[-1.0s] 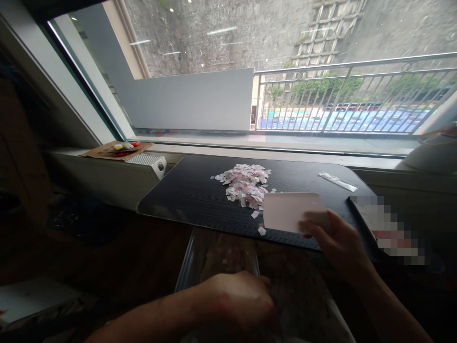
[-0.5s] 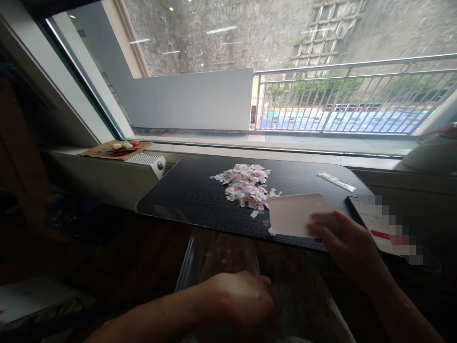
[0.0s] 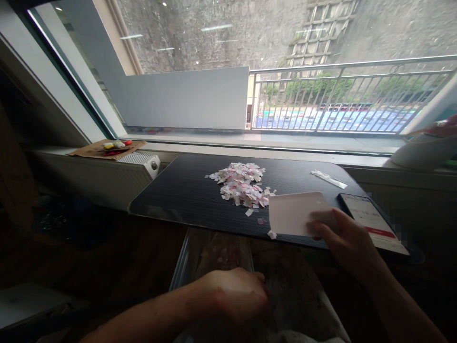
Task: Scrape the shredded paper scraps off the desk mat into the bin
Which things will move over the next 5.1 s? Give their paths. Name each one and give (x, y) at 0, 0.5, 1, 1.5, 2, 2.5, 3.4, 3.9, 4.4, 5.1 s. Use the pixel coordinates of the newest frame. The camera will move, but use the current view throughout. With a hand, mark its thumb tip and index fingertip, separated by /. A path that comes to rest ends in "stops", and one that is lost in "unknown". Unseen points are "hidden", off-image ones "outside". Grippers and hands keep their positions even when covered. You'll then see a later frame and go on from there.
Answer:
pale pink plastic scraper: (299, 214) (303, 218) (302, 213) (301, 206) (290, 209) (286, 203) (299, 217) (303, 216) (278, 198) (304, 210)
clear plastic bin: (216, 265) (216, 264) (219, 265) (229, 262) (235, 262) (234, 262) (218, 256) stops
left hand: (246, 331)/(254, 329) (246, 324)/(256, 329) (251, 333)/(260, 332) outside/(274, 339) outside/(278, 342) outside/(275, 341) (251, 336)/(264, 323) (254, 333)/(262, 319) (254, 324)/(265, 320) (254, 331)/(267, 321)
right hand: (316, 221)/(312, 219) (318, 223)/(314, 220) (314, 219)/(312, 216) (312, 214)/(311, 211) (299, 218)/(299, 216) (294, 212)/(294, 211) (314, 224)/(310, 221) (314, 222)/(312, 216) (286, 205)/(287, 204) (318, 218)/(315, 216)

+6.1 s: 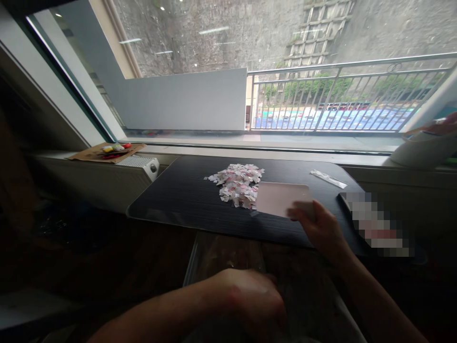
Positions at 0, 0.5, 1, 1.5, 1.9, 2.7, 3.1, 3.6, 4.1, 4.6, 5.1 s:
pale pink plastic scraper: (283, 200) (277, 210) (272, 215) (273, 217) (269, 216) (274, 213) (273, 218) (303, 202) (293, 207) (312, 214) (301, 214)
clear plastic bin: (227, 264) (229, 264) (228, 265) (227, 268) (227, 267) (228, 266) (228, 267) (218, 269) (218, 267) (219, 267) (212, 262)
left hand: (261, 332)/(274, 335) outside/(279, 333) outside/(272, 337) (260, 331)/(261, 337) (261, 325)/(258, 331) (261, 328)/(257, 331) (260, 328)/(258, 330) (252, 329)/(247, 331) (252, 324)/(245, 325) (250, 325)/(247, 326) (239, 317)/(243, 316)
right hand: (291, 208)/(293, 207) (287, 216)/(287, 215) (281, 222)/(282, 220) (283, 224)/(283, 220) (281, 222)/(281, 220) (277, 221)/(281, 220) (280, 227)/(283, 228) (308, 211)/(311, 210) (304, 219)/(304, 217) (318, 223)/(321, 223) (314, 225)/(314, 224)

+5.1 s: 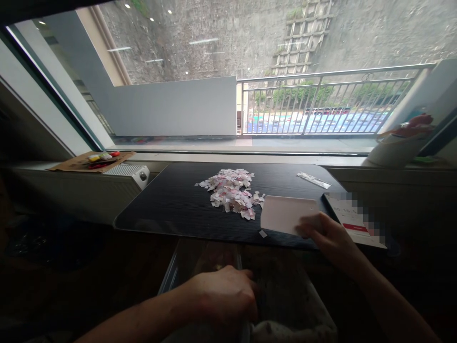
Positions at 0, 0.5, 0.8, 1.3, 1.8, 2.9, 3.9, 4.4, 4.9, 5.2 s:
pale pink plastic scraper: (290, 215) (298, 226) (302, 201) (299, 212) (301, 230) (292, 217) (292, 213) (289, 215) (299, 216) (282, 212)
left hand: (232, 324)/(237, 323) (235, 324)/(239, 325) (237, 326)/(241, 326) (239, 328)/(241, 330) (239, 325)/(242, 328) (241, 327)/(244, 329) (243, 323)/(244, 327) stops
right hand: (302, 225)/(302, 225) (308, 235)/(308, 234) (309, 210)/(312, 211) (308, 221)/(310, 221) (314, 235)/(313, 233) (303, 224)/(303, 224) (298, 223)/(300, 219) (301, 223)/(301, 223) (311, 223)/(312, 224) (289, 220)/(289, 221)

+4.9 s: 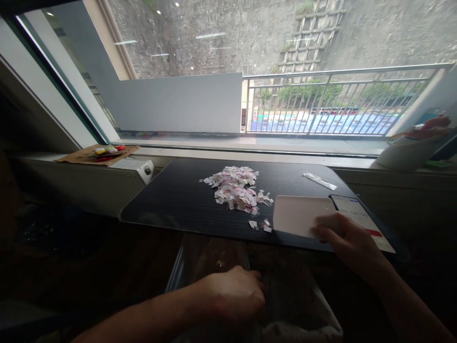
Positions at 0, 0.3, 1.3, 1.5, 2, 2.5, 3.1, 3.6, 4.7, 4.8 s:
pale pink plastic scraper: (304, 216) (287, 212) (281, 213) (278, 213) (284, 221) (275, 224) (269, 216) (268, 216) (306, 225) (309, 226)
clear plastic bin: (212, 269) (212, 268) (222, 272) (224, 273) (224, 274) (232, 274) (231, 275) (231, 273) (217, 269) (217, 270)
left hand: (243, 320)/(246, 323) (243, 317)/(245, 322) (258, 330)/(256, 332) (262, 335)/(260, 336) (265, 335)/(263, 337) outside (274, 342)/(270, 342) (271, 337)/(271, 340) (251, 319)/(254, 326) (252, 318)/(253, 325)
right hand: (316, 224)/(317, 225) (294, 220)/(294, 220) (290, 223)/(292, 221) (287, 222)/(287, 222) (294, 232)/(293, 228) (284, 230)/(284, 230) (278, 226)/(278, 223) (278, 224)/(279, 223) (316, 235)/(318, 235) (318, 235)/(321, 234)

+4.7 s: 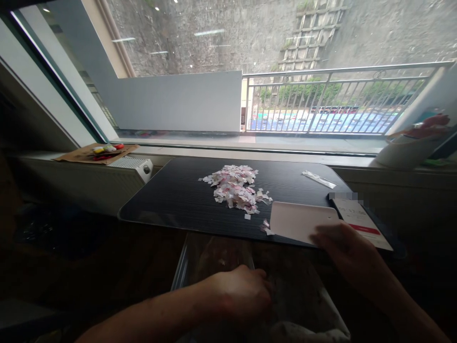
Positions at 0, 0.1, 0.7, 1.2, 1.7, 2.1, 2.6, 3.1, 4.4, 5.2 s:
pale pink plastic scraper: (304, 223) (307, 224) (300, 216) (312, 225) (303, 220) (303, 218) (309, 224) (319, 231) (294, 213) (312, 224)
right hand: (314, 233)/(317, 233) (317, 233)/(319, 233) (307, 227)/(308, 224) (323, 234)/(323, 233) (315, 230)/(315, 229) (314, 229)/(315, 228) (322, 234)/(322, 233) (333, 241)/(331, 240) (303, 223)/(305, 222) (323, 233)/(325, 234)

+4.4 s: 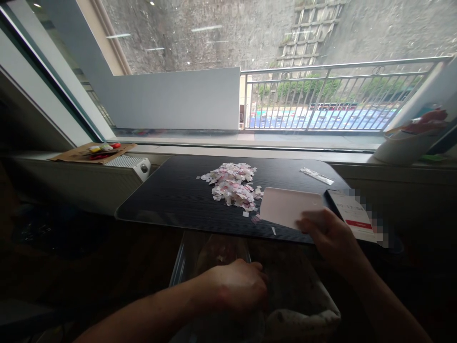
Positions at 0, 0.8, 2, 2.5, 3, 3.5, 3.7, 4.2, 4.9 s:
pale pink plastic scraper: (292, 210) (309, 221) (286, 214) (287, 209) (291, 210) (297, 208) (293, 214) (287, 206) (307, 216)
clear plastic bin: (213, 263) (212, 263) (229, 273) (232, 275) (228, 275) (228, 274) (228, 274) (228, 274) (215, 264)
left hand: (245, 312)/(252, 316) (243, 315)/(248, 315) (271, 340)/(270, 340) outside (269, 336)/(262, 336) (269, 337)/(262, 337) (267, 337)/(262, 337) (267, 336)/(261, 336) (247, 322)/(251, 329)
right hand: (301, 219)/(302, 218) (321, 229)/(322, 229) (292, 225)/(293, 223) (296, 218)/(298, 217) (301, 218)/(304, 218) (303, 219)/(306, 218) (302, 222)/(305, 222) (294, 215)/(296, 214) (317, 226)/(318, 227)

